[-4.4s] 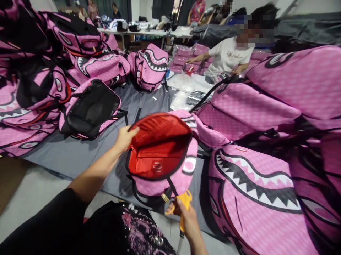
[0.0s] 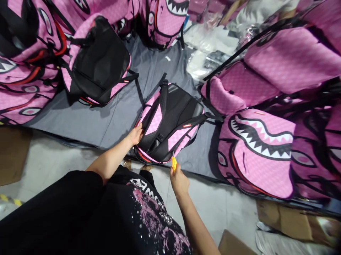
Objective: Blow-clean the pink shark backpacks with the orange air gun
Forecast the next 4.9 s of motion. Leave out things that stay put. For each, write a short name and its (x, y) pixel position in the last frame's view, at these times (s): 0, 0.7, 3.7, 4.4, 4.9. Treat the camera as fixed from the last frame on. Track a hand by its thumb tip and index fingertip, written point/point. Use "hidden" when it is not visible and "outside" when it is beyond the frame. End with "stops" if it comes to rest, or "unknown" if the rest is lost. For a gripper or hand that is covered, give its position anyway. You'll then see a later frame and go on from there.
orange air gun: (174, 164) (177, 174) (181, 158) (178, 160) (171, 164)
pink shark backpack: (169, 124) (167, 123) (165, 134) (167, 133) (169, 134)
left hand: (141, 121)/(151, 127) (143, 122)/(157, 129) (177, 126)/(177, 128) (179, 126)/(177, 130) (185, 125)/(179, 126)
right hand: (171, 169)/(176, 167) (175, 181)/(177, 180) (177, 160)/(182, 161) (177, 155)/(176, 163) (174, 160)/(165, 164)

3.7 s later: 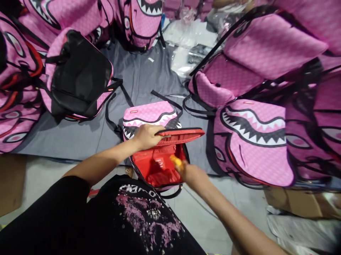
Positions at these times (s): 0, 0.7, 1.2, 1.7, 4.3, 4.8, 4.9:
orange air gun: (177, 163) (175, 165) (168, 171) (194, 185) hidden (166, 139) (165, 143)
pink shark backpack: (155, 144) (156, 142) (158, 142) (156, 144) (255, 91) stops
pink shark backpack: (77, 76) (77, 76) (77, 76) (77, 76) (77, 84) (124, 118) (132, 122)
left hand: (164, 134)/(165, 136) (166, 134)/(165, 138) (172, 133)/(166, 134) (170, 140)/(167, 140) (112, 108)/(108, 109) (138, 143)/(139, 138) (127, 133)/(123, 124)
right hand: (173, 165)/(179, 166) (173, 159)/(173, 168) (170, 166)/(162, 171) (188, 186)/(191, 191) unknown

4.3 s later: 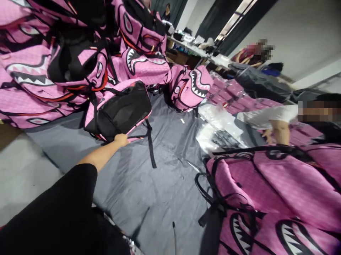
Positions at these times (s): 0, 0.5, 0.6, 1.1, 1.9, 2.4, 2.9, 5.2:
orange air gun: hidden (172, 232) (169, 238) (163, 206) (180, 212) (197, 208) hidden outside
pink shark backpack: (118, 111) (140, 192) (142, 204) (157, 232) (158, 211) (162, 219) (168, 218) (155, 224)
left hand: (131, 145)/(127, 142) (141, 217)/(142, 205) (134, 192)/(134, 175) (135, 176)/(138, 182) (137, 179)/(137, 187) (141, 192)/(142, 176) (151, 237)/(157, 217) (134, 181)/(141, 195)

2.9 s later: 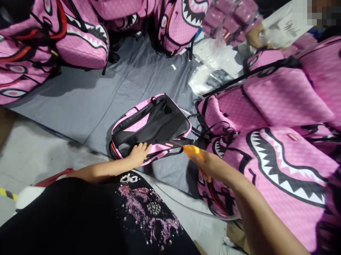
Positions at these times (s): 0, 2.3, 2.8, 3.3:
orange air gun: hidden (152, 179) (127, 182) (127, 180)
left hand: (148, 158)/(152, 146) (128, 126)/(136, 134) (132, 126)/(139, 134) (130, 143)/(131, 133)

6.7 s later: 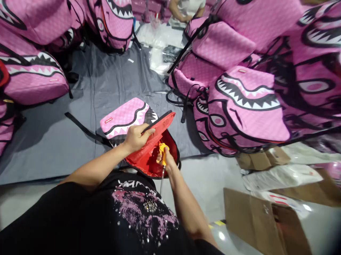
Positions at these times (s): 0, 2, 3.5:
orange air gun: (163, 152) (178, 145) (169, 75)
left hand: (154, 129)/(144, 137) (129, 143)/(123, 138) (149, 82)/(143, 82)
right hand: (165, 145)/(160, 155) (172, 143)/(168, 146) (175, 83)/(173, 87)

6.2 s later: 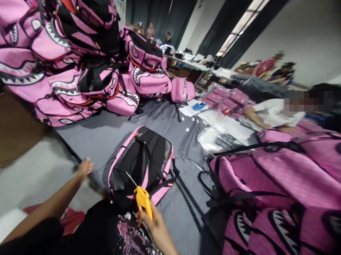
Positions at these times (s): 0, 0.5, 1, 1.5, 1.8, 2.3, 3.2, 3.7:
orange air gun: (143, 201) (167, 171) (155, 152) (142, 142) (141, 150) (173, 156) (166, 208) (140, 216)
pink shark backpack: (142, 167) (141, 167) (131, 156) (130, 156) (131, 156) (132, 158) (139, 161) (139, 157)
left hand: (105, 151)/(105, 149) (131, 186)/(128, 165) (108, 152)/(113, 160) (108, 154)/(112, 161) (114, 158)/(115, 157) (131, 186)/(132, 170) (140, 183)/(137, 171) (116, 159)/(115, 163)
right hand: (140, 210)/(139, 200) (167, 170)/(162, 173) (150, 158)/(151, 163) (137, 150)/(141, 156) (139, 152)/(144, 158) (164, 165)/(168, 169) (163, 217)/(164, 216) (137, 224)/(146, 219)

